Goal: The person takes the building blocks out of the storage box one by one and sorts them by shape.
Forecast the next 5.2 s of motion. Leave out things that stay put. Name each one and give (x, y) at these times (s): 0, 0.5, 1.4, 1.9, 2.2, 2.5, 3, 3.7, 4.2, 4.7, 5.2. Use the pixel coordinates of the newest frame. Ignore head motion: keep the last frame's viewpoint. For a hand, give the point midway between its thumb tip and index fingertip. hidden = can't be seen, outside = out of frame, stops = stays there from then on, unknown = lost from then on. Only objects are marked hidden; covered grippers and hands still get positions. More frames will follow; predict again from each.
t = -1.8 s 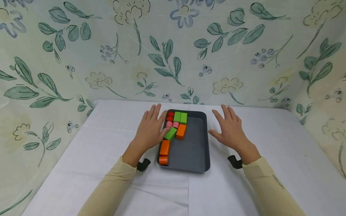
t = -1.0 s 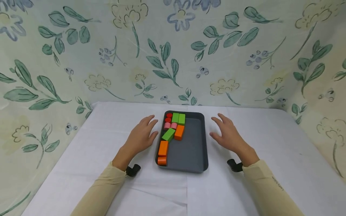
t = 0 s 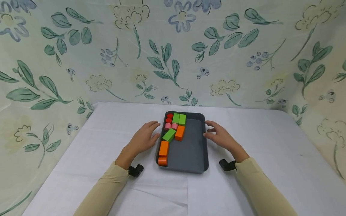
dark gray tray: (182, 142) (183, 142) (189, 143) (193, 144) stops
red cylinder block: (170, 116) (170, 116) (174, 117) (177, 117) stops
red cylinder block: (169, 121) (169, 121) (173, 121) (176, 122) stops
pink cylinder block: (168, 126) (168, 126) (172, 127) (176, 128) stops
pink cylinder block: (175, 126) (175, 126) (179, 127) (183, 128) stops
left hand: (162, 130) (163, 130) (163, 125) (168, 120) (172, 115) (173, 114) (178, 115) (180, 119) (181, 120) (181, 120) (182, 117)
right hand: (208, 128) (206, 128) (212, 127) (216, 128) stops

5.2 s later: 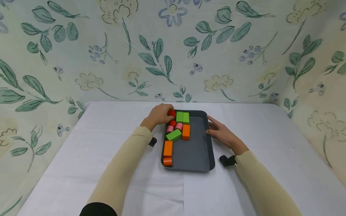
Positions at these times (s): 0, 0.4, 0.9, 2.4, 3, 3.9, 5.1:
red cylinder block: (171, 113) (170, 109) (162, 110) (157, 117) (160, 118) (160, 118) hidden
left hand: (176, 114) (174, 108) (167, 110) (160, 117) (164, 119) (164, 119) (176, 124)

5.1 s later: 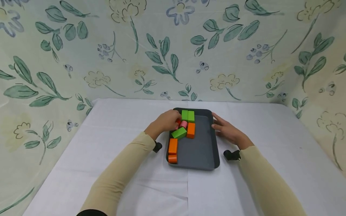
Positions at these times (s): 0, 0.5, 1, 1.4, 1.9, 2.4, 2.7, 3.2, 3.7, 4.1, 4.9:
red cylinder block: (178, 121) hidden hidden hidden (182, 115) (180, 111) (178, 110) (167, 112) (154, 111) (150, 112) (156, 114)
left hand: (181, 123) (181, 123) (182, 123) (182, 121) (186, 117) (183, 109) (183, 109) (172, 111) (158, 111) (154, 112) (160, 114)

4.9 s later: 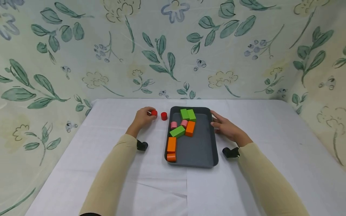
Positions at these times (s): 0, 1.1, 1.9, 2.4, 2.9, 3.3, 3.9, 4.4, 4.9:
pink cylinder block: (174, 125) (174, 125) (174, 125) (174, 125) (174, 125) (175, 124) (178, 127) stops
left hand: (158, 113) (161, 116) (159, 111) (171, 106) (179, 121) (178, 125) (181, 128) (184, 127) (184, 127)

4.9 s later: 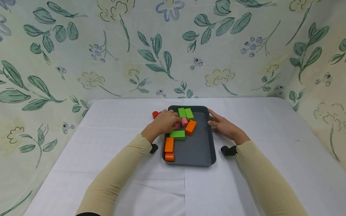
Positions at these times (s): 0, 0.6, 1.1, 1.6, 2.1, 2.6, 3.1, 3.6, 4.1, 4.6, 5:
pink cylinder block: (177, 125) (180, 120) (178, 120) (167, 119) (144, 112) (141, 114) (141, 113) (147, 113) stops
left hand: (182, 126) (185, 121) (181, 122) (171, 120) (148, 113) (145, 114) (145, 113) (151, 114) stops

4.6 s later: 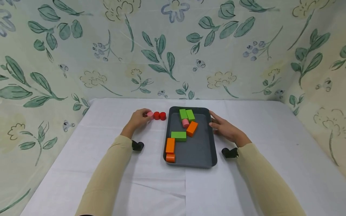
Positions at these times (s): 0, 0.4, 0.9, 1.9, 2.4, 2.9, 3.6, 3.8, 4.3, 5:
pink cylinder block: (185, 123) (185, 123) (185, 123) (185, 123) (186, 126) (185, 125) (184, 124) (183, 123) (182, 115) (169, 111)
left hand: (154, 115) (154, 114) (159, 103) (181, 121) (187, 121) (186, 123) (186, 126) (186, 124) (185, 116) (173, 112)

